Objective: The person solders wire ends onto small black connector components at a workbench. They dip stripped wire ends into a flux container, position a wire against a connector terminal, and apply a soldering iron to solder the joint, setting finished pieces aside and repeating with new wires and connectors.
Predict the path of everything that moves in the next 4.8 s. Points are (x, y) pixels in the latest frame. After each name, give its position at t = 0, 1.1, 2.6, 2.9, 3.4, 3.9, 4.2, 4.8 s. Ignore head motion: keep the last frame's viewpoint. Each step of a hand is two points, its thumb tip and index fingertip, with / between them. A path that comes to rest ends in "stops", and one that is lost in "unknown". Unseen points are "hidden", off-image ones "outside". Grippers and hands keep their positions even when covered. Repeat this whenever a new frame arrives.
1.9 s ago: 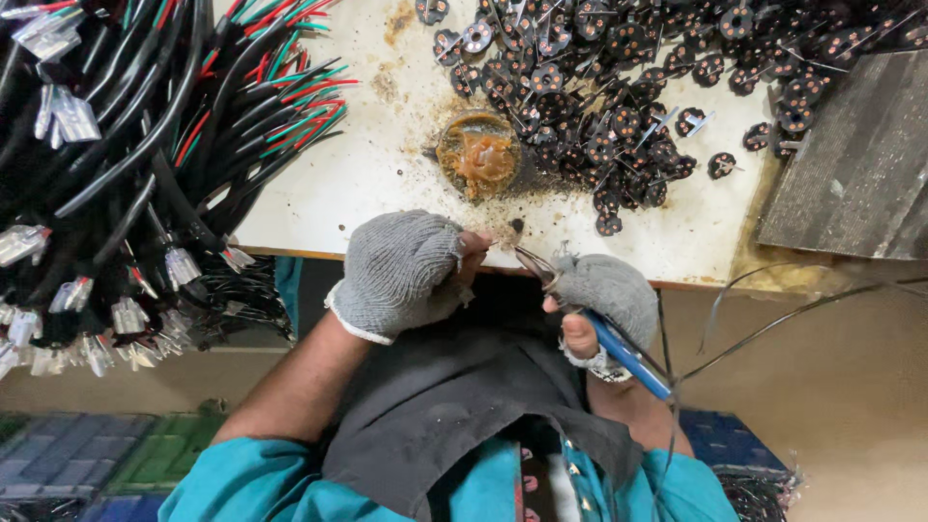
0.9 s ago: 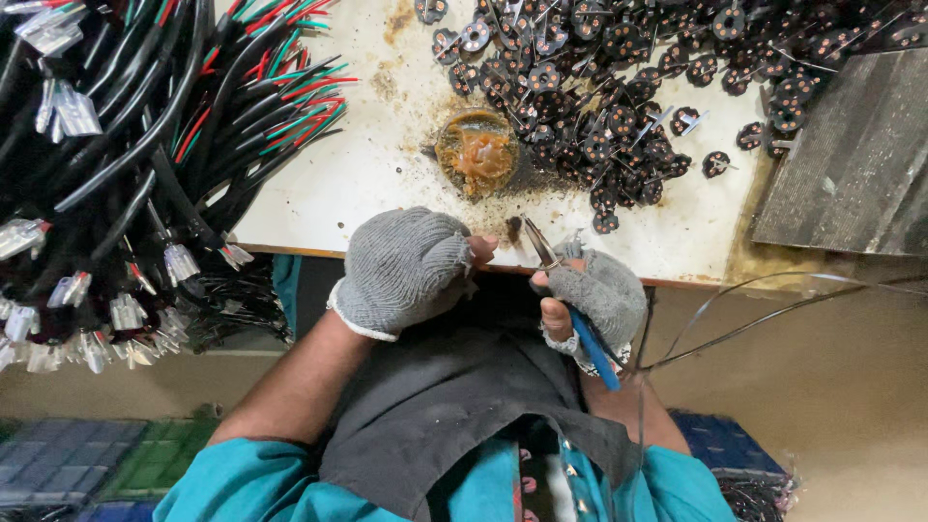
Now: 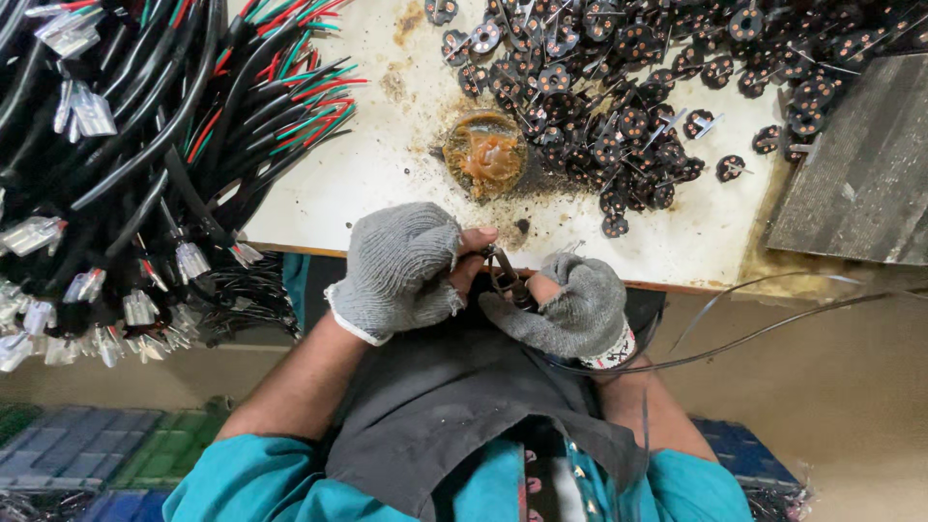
blue-handled soldering iron: (519, 294) (604, 315) (595, 290) (574, 274) (554, 280) (563, 299) (635, 366) (613, 379)
black cable with colored wires: (461, 261) (443, 266) hidden hidden hidden hidden hidden hidden
black cable with colored wires: hidden hidden hidden hidden (189, 153) (218, 274) (439, 336) (473, 347)
left hand: (472, 260)/(491, 235) (452, 253)/(463, 232) (481, 294)/(485, 278) (486, 292)/(484, 273) (210, 178)/(167, 149) (210, 296)/(184, 305) (416, 341)/(410, 339) (499, 351)/(489, 332)
right hand: (494, 310)/(528, 295) (553, 315)/(567, 288) (539, 265)/(556, 269) (523, 253)/(548, 258) (492, 264)/(532, 241) (496, 286)/(532, 265) (542, 344)/(557, 320) (526, 356)/(541, 352)

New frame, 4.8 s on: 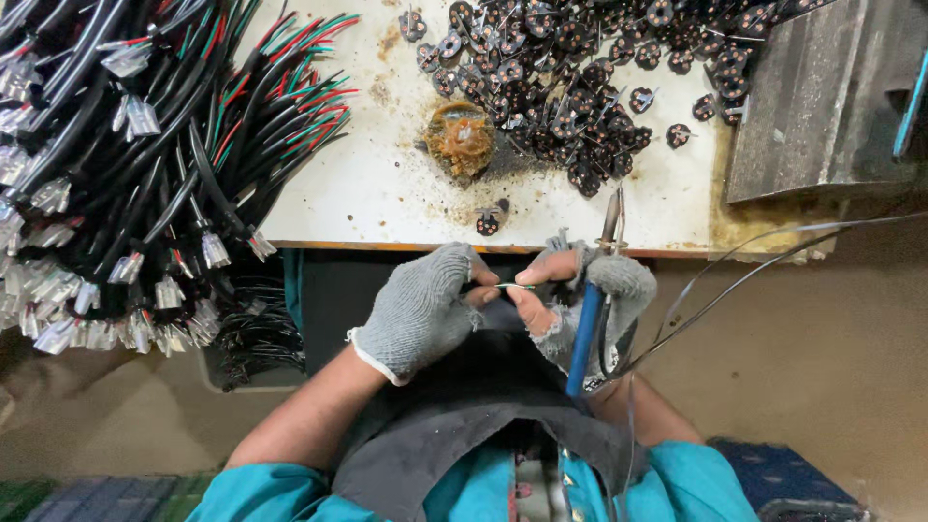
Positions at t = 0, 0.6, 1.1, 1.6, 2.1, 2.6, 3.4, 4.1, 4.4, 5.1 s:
blue-handled soldering iron: (596, 293) (561, 281) (571, 238) (562, 243) (557, 241) (553, 224) (530, 228) (557, 260) (555, 270) (543, 283)
black cable with colored wires: (467, 289) (445, 257) (448, 266) (442, 247) (445, 246) (395, 151) (401, 150) (457, 225) (461, 223) (461, 215)
left hand: (494, 297)/(482, 280) (475, 271)/(469, 262) (479, 275)/(458, 262) (472, 254)/(468, 248) (477, 258)/(467, 248) (428, 151)/(414, 149) (432, 147)/(421, 144) (469, 224)/(466, 217) (469, 227)/(455, 220) (474, 226)/(458, 213)
right hand: (514, 284)/(528, 279) (499, 265)/(516, 262) (489, 252)/(505, 238) (490, 249)/(516, 236) (491, 243)/(517, 231) (497, 208)/(519, 208) (483, 213)/(495, 204) (518, 265)/(533, 230) (525, 256)/(528, 241) (522, 277)/(510, 257)

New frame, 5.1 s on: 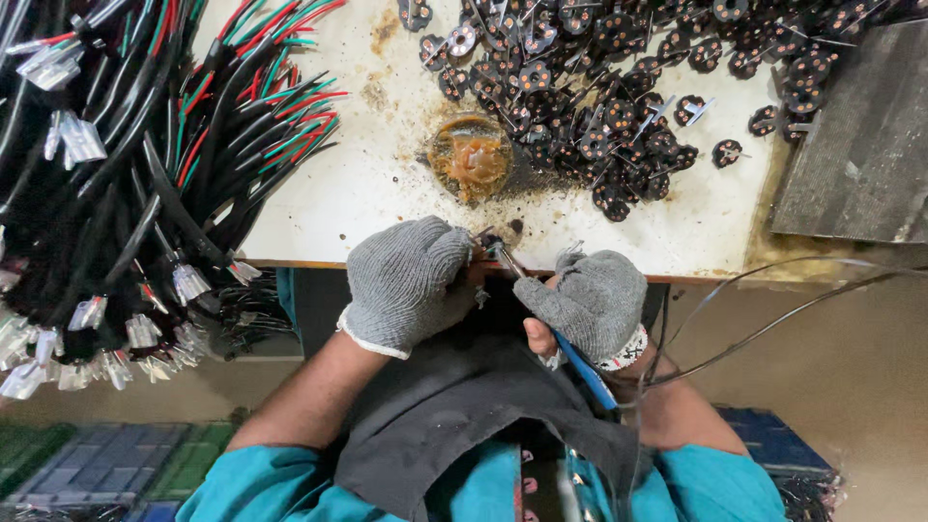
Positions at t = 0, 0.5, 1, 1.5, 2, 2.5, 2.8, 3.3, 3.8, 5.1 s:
blue-handled soldering iron: (554, 325) (555, 323) (553, 321) (562, 326) (554, 325) (555, 324) (556, 324) (586, 287) (561, 265) (562, 303)
left hand: (481, 272)/(464, 261) (484, 268)/(465, 258) (488, 265)/(464, 260) (484, 267)/(464, 260) (488, 265)/(464, 258) (482, 270)/(462, 259) (483, 263)/(462, 257) (486, 264)/(467, 262) (482, 262)/(461, 262) (468, 305)/(483, 271)
right hand: (531, 313)/(519, 296) (533, 314)/(523, 295) (531, 314)/(520, 292) (536, 319)/(529, 298) (534, 321)/(518, 300) (534, 318)/(525, 299) (532, 320)/(523, 305) (547, 273)/(554, 237) (512, 258)/(505, 240) (511, 296)/(502, 281)

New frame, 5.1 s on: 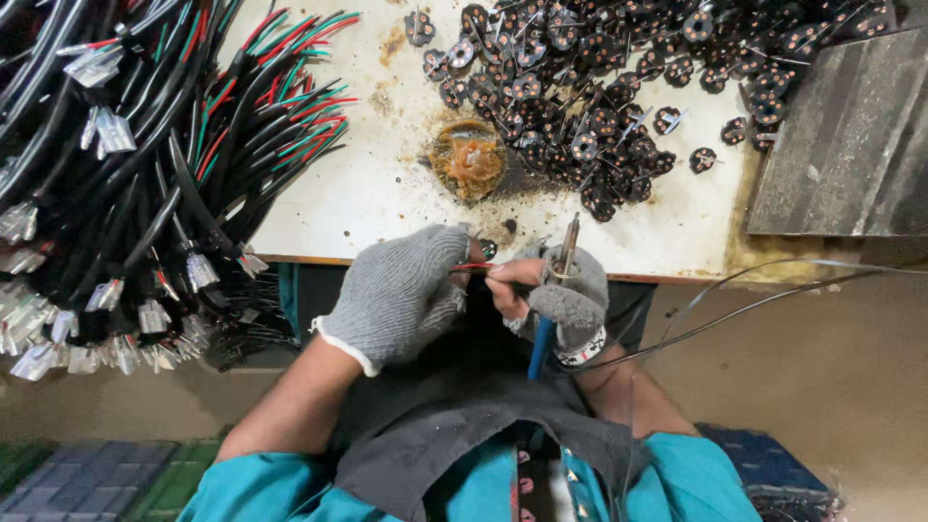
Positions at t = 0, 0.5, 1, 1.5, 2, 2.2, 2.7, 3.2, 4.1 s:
blue-handled soldering iron: (554, 297) (562, 281) (562, 298) (568, 248) (566, 255) (566, 259) (556, 273) (523, 292) (517, 265)
black cable with colored wires: (458, 268) (451, 268) (454, 284) (391, 166) (390, 171) (388, 172) (398, 291) (446, 311) (452, 252)
small round black connector: (486, 249) (486, 230) (466, 233) (406, 112) (403, 118) (402, 120) (448, 253) (483, 274) (467, 238)
left hand: (465, 290)/(479, 258) (469, 280)/(469, 267) (476, 305)/(461, 289) (426, 172)/(408, 168) (424, 175)/(406, 171) (422, 176)/(401, 175) (426, 313)/(410, 300) (457, 327)/(450, 314) (455, 246)/(447, 237)
right hand: (505, 291)/(496, 276) (497, 274)/(503, 267) (524, 281)/(522, 264) (511, 238)/(542, 222) (507, 236)/(524, 230) (511, 239)/(515, 236) (489, 270)/(508, 248) (492, 272)/(481, 257) (480, 257)/(478, 238)

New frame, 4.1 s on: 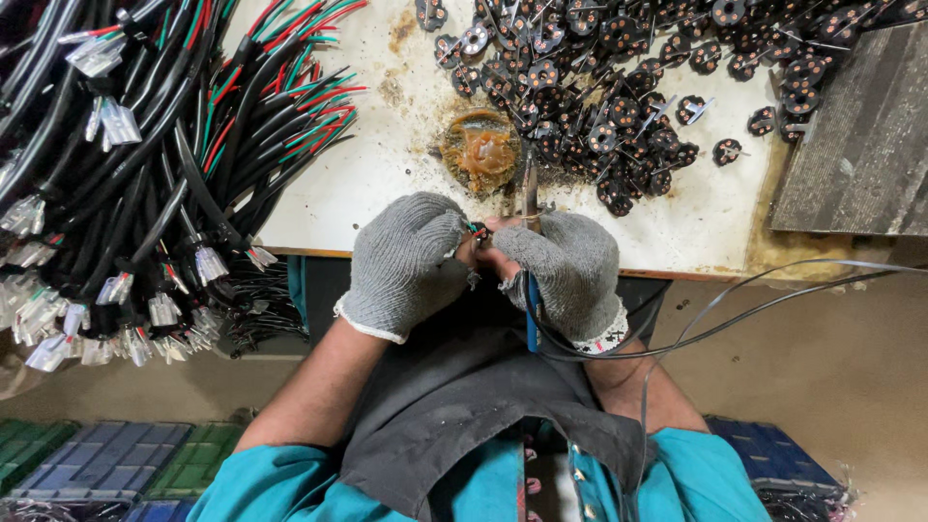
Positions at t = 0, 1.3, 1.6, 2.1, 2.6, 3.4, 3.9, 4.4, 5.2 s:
blue-handled soldering iron: (531, 261) (532, 308) (546, 311) (538, 310) (540, 313) (592, 280) (651, 201) (600, 273) (570, 255)
small round black connector: hidden hidden hidden hidden hidden hidden hidden (537, 233) (518, 221)
right hand: (493, 252)/(491, 233) (511, 300)/(499, 279) (517, 290)/(512, 271) (517, 296)/(505, 278) (512, 298)/(506, 280) (559, 297)/(568, 249) (592, 176)/(639, 156) (553, 247)/(563, 240) (530, 231)/(526, 217)

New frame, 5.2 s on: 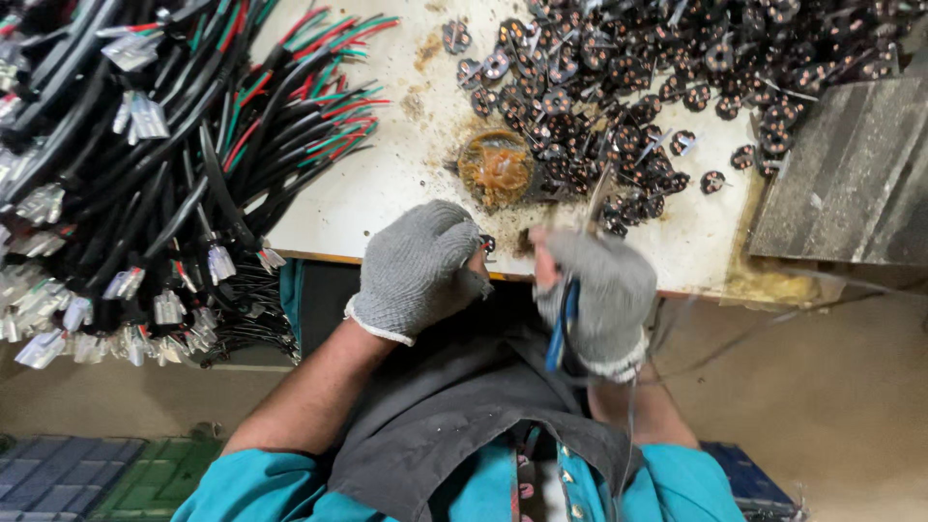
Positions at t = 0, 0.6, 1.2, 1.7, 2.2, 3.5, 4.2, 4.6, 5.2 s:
blue-handled soldering iron: (579, 270) (532, 274) (556, 291) (565, 284) (558, 286) (649, 339) (579, 352) (606, 323) (595, 308)
black cable with colored wires: (473, 252) (476, 255) (482, 255) (416, 295) hidden hidden hidden hidden hidden
black cable with colored wires: (225, 200) (225, 200) (225, 200) (225, 200) (225, 200) (461, 334) (493, 310) (474, 314) (467, 299)
small round black connector: (486, 244) (487, 244) (494, 244) (494, 262) hidden hidden hidden hidden hidden
small round black connector: (530, 236) (517, 227) (519, 238) (525, 242) (514, 255) stops
left hand: (477, 248)/(469, 245) (476, 252)/(470, 246) (483, 251)/(474, 244) (420, 298)/(415, 268) unknown
right hand: (541, 246)/(539, 232) (508, 254)/(504, 249) (524, 273)/(519, 265) (527, 268)/(537, 273) (535, 274)/(548, 267) (564, 326)/(561, 303) (522, 332)/(536, 330) (521, 318)/(539, 318) (524, 298)/(534, 297)

